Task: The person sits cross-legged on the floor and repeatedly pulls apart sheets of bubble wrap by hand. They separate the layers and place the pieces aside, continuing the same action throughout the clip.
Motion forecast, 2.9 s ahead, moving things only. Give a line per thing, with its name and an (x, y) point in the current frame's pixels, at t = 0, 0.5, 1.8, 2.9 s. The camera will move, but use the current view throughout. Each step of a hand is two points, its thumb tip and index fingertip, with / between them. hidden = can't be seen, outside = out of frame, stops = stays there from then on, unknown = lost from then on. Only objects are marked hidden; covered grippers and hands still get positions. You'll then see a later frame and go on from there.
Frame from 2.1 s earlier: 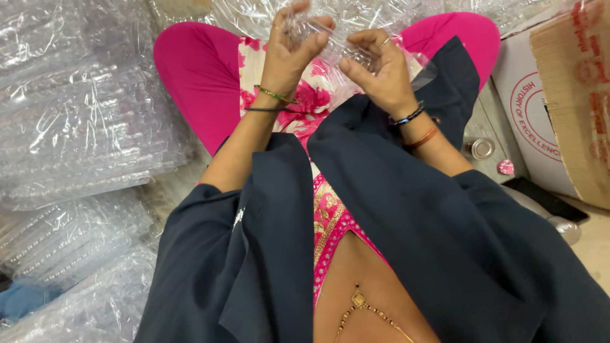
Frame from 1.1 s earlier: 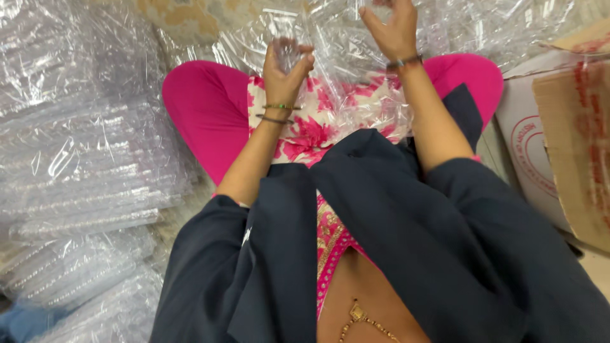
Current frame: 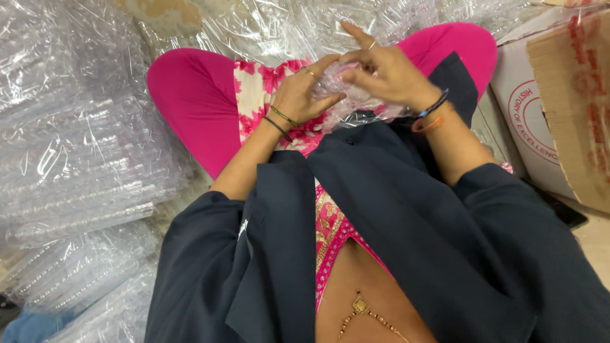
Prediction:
long stack of clear plastic cups: (334, 81) (273, 22) (240, 31) (319, 62)
left hand: (341, 97)/(333, 55) (301, 35)/(282, 20) (272, 35)/(251, 8) (350, 92)/(333, 28)
right hand: (350, 70)/(346, 30) outside (370, 54)/(379, 13) (399, 33)/outside

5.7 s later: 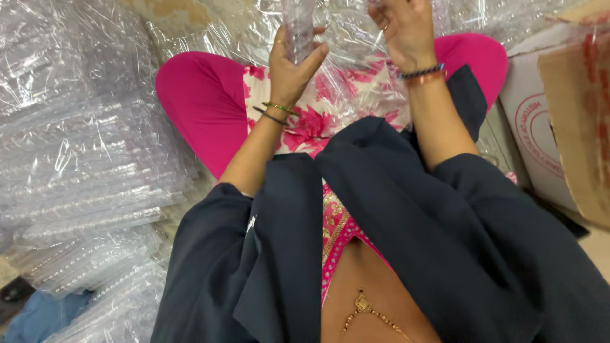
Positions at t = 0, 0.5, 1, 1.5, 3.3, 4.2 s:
long stack of clear plastic cups: (299, 24) (299, 58) (294, 59) (301, 70) (322, 65) (304, 88)
left hand: (325, 49)/(307, 23) (332, 66)/(314, 44) (333, 75)/(314, 48) (336, 86)/(319, 52) (311, 93)/(297, 62) (284, 122)/(265, 101)
right hand: outside (358, 76)/(369, 44) (357, 97)/(379, 65) (348, 105)/(356, 67) (346, 57)/(347, 48) (342, 54)/(347, 53)

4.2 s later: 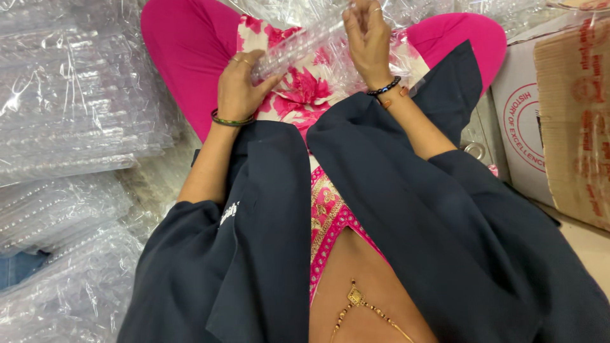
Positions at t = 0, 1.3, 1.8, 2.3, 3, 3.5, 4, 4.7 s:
long stack of clear plastic cups: (303, 43) (344, 3) outside outside outside outside (356, 14) (419, 37)
left hand: (278, 79)/(261, 52) (325, 37)/outside (305, 12)/outside outside (349, 2)/outside (328, 16)/outside outside outside/(333, 14)
right hand: (346, 9)/(352, 10) (342, 33)/outside unknown

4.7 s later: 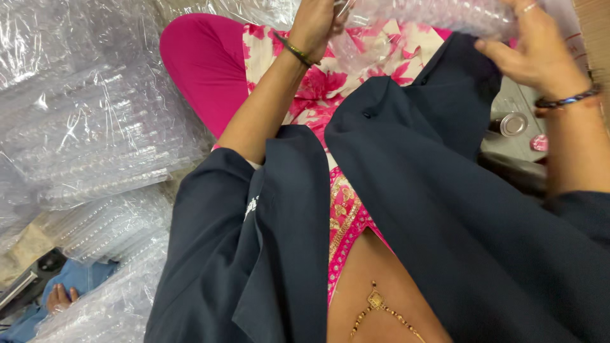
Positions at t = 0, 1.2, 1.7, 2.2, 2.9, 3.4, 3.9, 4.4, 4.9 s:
long stack of clear plastic cups: (434, 13) (347, 47) (347, 47) (347, 47) hidden hidden hidden hidden hidden
clear plastic bag: (362, 50) (363, 56) (377, 35) (357, 64) stops
left hand: outside/(339, 10) (389, 82)/(385, 92) (379, 106)/(379, 83) outside outside outside outside outside outside
right hand: (483, 46)/(499, 7) (428, 66)/(415, 53) unknown

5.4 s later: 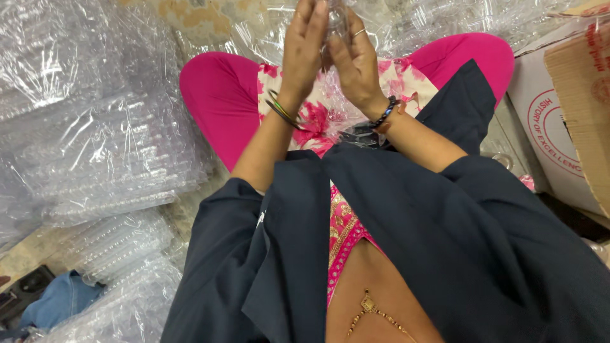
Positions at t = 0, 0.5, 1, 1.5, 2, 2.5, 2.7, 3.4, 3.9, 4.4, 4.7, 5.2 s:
short stack of clear plastic cups: (335, 24) (349, 30) (340, 20) (329, 36) (339, 45) (343, 49) (348, 49) (350, 40) (345, 40) (346, 37) (350, 31) (371, 20)
left hand: (319, 11)/outside (334, 12)/(340, 2) (315, 38)/(320, 2) (316, 1)/(331, 8) (305, 5)/(331, 2) (306, 6)/(303, 3) (307, 7)/(303, 6) (314, 12)/(318, 5) (308, 11)/(313, 13) (317, 8)/(316, 21) (319, 14)/(336, 19) (319, 35)/(335, 8)
right hand: (340, 35)/(337, 3) (334, 43)/(342, 12) (364, 1)/outside (344, 44)/(328, 17) (357, 34)/(330, 35) (362, 30)/(336, 43) (366, 31)/(339, 44) (350, 48)/(350, 14) (338, 56)/(353, 17) (339, 58)/(356, 17) (358, 33)/(346, 24) outside/(372, 13)

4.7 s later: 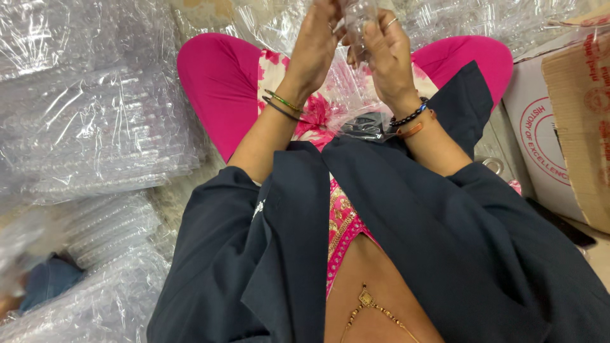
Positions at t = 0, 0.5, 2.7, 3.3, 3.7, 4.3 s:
short stack of clear plastic cups: (359, 24) (380, 15) hidden hidden hidden hidden
small stack of clear plastic cups: hidden hidden hidden (326, 40) (328, 29) (348, 24)
left hand: (329, 3)/(345, 10) (328, 25)/outside outside (330, 28)/(323, 13) (314, 4)/(325, 3) (321, 20)/(326, 5)
right hand: (368, 26)/(356, 16) outside/(381, 9) unknown

